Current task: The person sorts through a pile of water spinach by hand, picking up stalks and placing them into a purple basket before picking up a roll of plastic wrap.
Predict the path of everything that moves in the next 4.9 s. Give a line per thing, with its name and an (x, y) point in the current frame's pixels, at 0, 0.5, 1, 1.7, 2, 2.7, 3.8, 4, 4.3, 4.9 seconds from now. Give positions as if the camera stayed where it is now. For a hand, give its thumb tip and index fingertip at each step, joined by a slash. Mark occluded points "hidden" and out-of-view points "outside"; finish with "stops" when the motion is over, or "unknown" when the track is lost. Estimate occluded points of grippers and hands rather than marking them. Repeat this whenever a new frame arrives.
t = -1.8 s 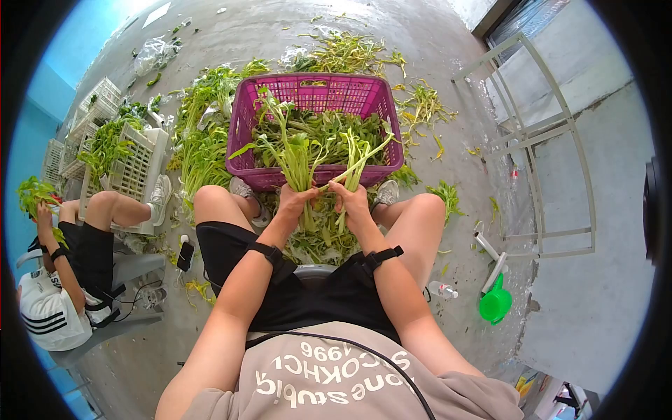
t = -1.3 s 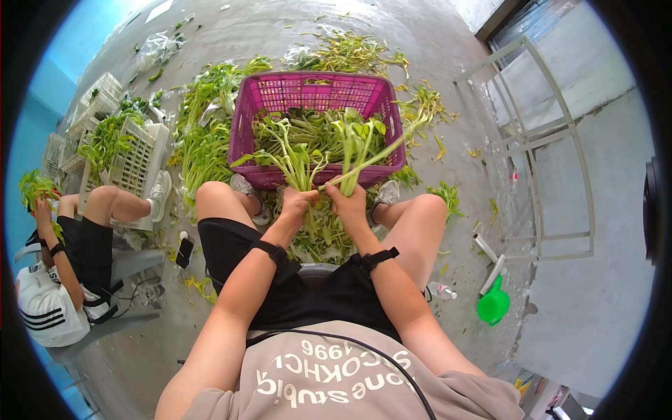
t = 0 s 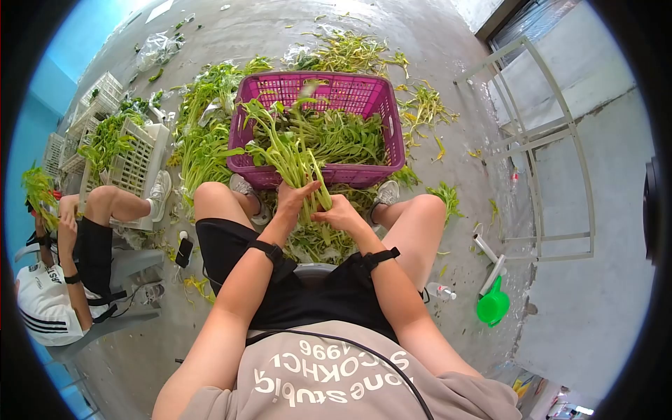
large bunch of water spinach: (290, 163) (286, 162) (293, 164) (315, 165) (312, 165) (293, 165) (297, 164) (302, 165) (306, 165) (300, 164)
small bunch of water spinach stalks: (318, 181) (337, 174) (345, 173) (346, 170) (348, 170) (355, 168) (361, 166) (356, 167) stops
left hand: (318, 180)/(309, 177) (309, 178)/(308, 179) (313, 182)/(312, 183) (335, 199)/(332, 189) (331, 197)/(328, 189) (315, 183)/(313, 180) (319, 181)/(314, 177) (324, 186)/(320, 181) (328, 190)/(323, 186) (322, 187)/(318, 182)
right hand: (311, 215)/(314, 210) (321, 191)/(323, 201) (335, 179)/(332, 191) (334, 175)/(333, 185) (332, 178)/(334, 184) (346, 176)/(346, 185) (348, 173)/(343, 172) (337, 179)/(334, 176) (338, 179)/(337, 181) (333, 185)/(336, 183)

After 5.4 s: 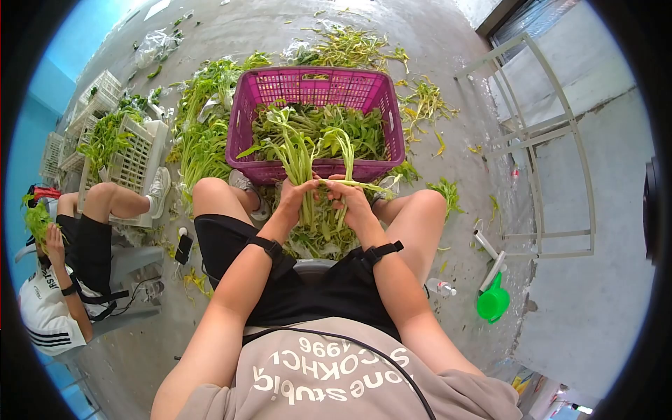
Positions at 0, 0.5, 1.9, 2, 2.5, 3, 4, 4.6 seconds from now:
large bunch of water spinach: (296, 159) (299, 159) (295, 167) (295, 162) (305, 151) (290, 157) (304, 159) (315, 165)
small bunch of water spinach stalks: (348, 165) (348, 165) (367, 156) (362, 158) (331, 174) (334, 167) (362, 164) (371, 165)
left hand: (319, 180)/(316, 176) (320, 181)/(316, 177) (317, 188)/(312, 183) (320, 182)/(312, 181) (324, 186)/(317, 179) (307, 170)/(307, 171) (322, 183)/(318, 178) (328, 193)/(327, 187)
right hand: (331, 182)/(331, 178) (332, 186)/(331, 179) (342, 176)/(345, 170) (341, 176)/(341, 171) (316, 199)/(318, 191) (329, 177)/(326, 189) (342, 166)/(348, 173) (343, 168)/(354, 175)

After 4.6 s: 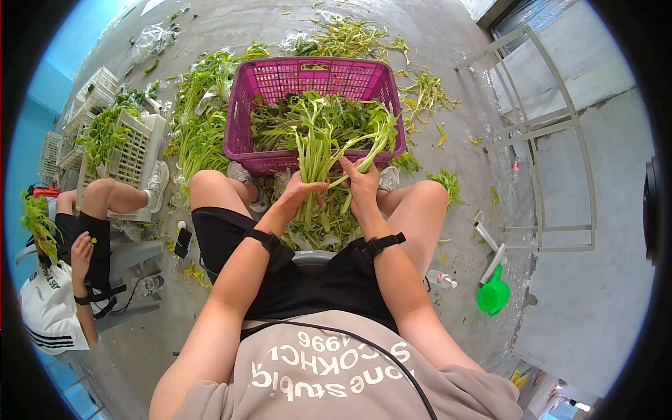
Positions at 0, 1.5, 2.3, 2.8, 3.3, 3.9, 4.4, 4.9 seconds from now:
large bunch of water spinach: (314, 155) (297, 159) (305, 149) (308, 152) (297, 148) (299, 149) (304, 152) (307, 153)
small bunch of water spinach stalks: (371, 155) (376, 146) (336, 164) (335, 157) (350, 156) (361, 157) (369, 157) (370, 156)
left hand: (327, 184)/(327, 177) (314, 186)/(312, 187) (326, 180)/(319, 171) (324, 181)/(321, 175) (316, 169)/(313, 168) (315, 170)/(315, 171) (325, 177)/(319, 172) (325, 180)/(321, 175)
right hand: (343, 158)/(354, 166) (345, 161)/(357, 172) (316, 189)/(322, 182) (315, 191)/(317, 184) (342, 161)/(333, 166) (353, 153)/(346, 162) (364, 151)/(356, 157) (363, 151)/(356, 156)

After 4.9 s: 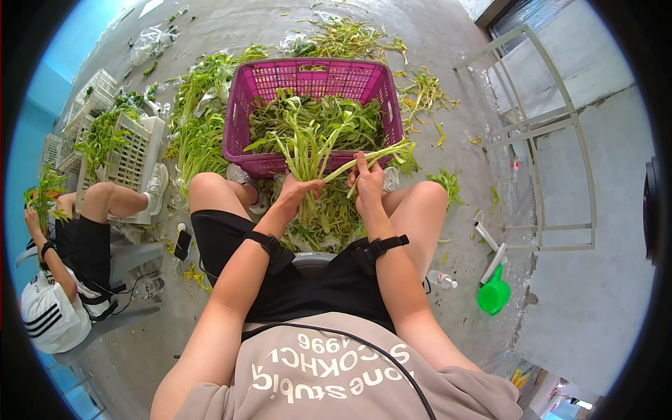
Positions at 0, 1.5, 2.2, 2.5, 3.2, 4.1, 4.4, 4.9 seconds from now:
large bunch of water spinach: (306, 154) (306, 153) (290, 149) (301, 151) (308, 154) (296, 149) (306, 153) (312, 152)
small bunch of water spinach stalks: (369, 157) (339, 154) (370, 159) (367, 162) (366, 162) (368, 156) (336, 155) hidden
left hand: (324, 182)/(320, 177) (327, 180)/(326, 172) (309, 168)/(310, 168) (320, 174)/(318, 171) (327, 182)/(325, 170) (316, 175)/(310, 169) (321, 178)/(320, 168) (326, 184)/(324, 169)
right hand: (361, 152)/(355, 158) (325, 169)/(327, 183) (366, 152)/(346, 162) (350, 154)/(341, 173) (334, 164)/(335, 174) (338, 165)/(338, 182) (328, 164)/(326, 182) (328, 167)/(322, 164)

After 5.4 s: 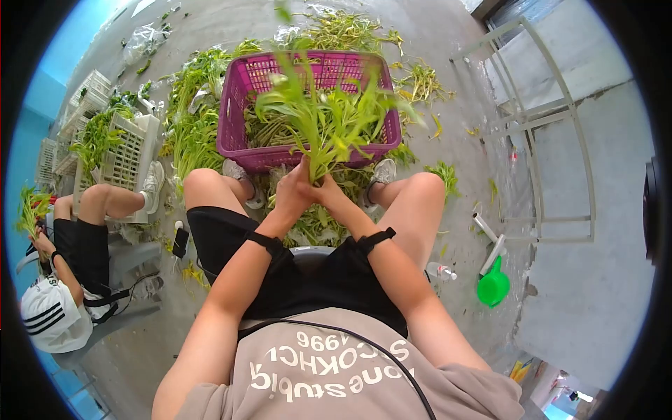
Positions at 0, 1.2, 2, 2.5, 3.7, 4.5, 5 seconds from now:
large bunch of water spinach: (320, 131) (353, 142) (350, 139) (345, 143) (311, 139) (274, 145) (282, 148)
left hand: (317, 185)/(311, 157) (302, 169)/(306, 164) (373, 221)/(404, 174) outside/(456, 419) (303, 161)/(312, 158) (298, 156)/(294, 140) (308, 160)/(302, 147)
right hand: (299, 183)/(309, 160) (334, 157)/(337, 156) (329, 162)/(332, 162) (324, 162)/(328, 162) (302, 184)/(300, 173) stops

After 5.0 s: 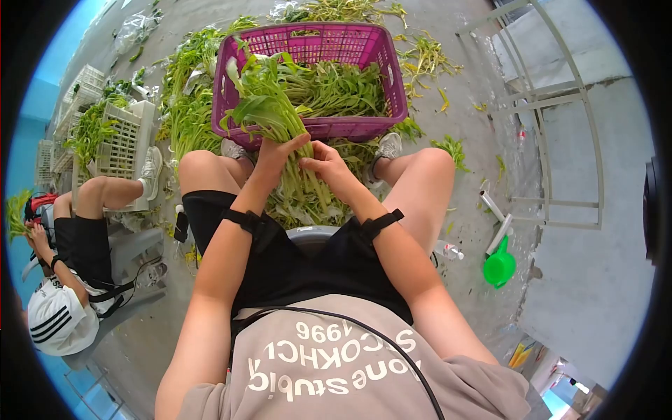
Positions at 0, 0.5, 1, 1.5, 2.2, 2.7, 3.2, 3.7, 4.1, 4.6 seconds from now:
large bunch of water spinach: (279, 124) (280, 121) (281, 121) (280, 121) (285, 128) (265, 120) (280, 127) (260, 122) (269, 115) (289, 117)
left hand: (307, 136)/(300, 122) (308, 140)/(307, 129) (306, 139)/(304, 127) (309, 142)/(308, 123) (300, 145)/(301, 144) (285, 125)/(284, 128) (302, 135)/(297, 129) (284, 123)/(277, 121) (297, 127)/(292, 127) (313, 143)/(309, 131)
right hand: (300, 160)/(299, 152) (311, 146)/(306, 143) (305, 154)/(305, 141) (311, 152)/(309, 140) (351, 128)/(352, 124) (342, 123)/(338, 128) (294, 158)/(299, 149) (294, 159)/(294, 159) (294, 157)/(304, 138) (288, 185)/(287, 170)

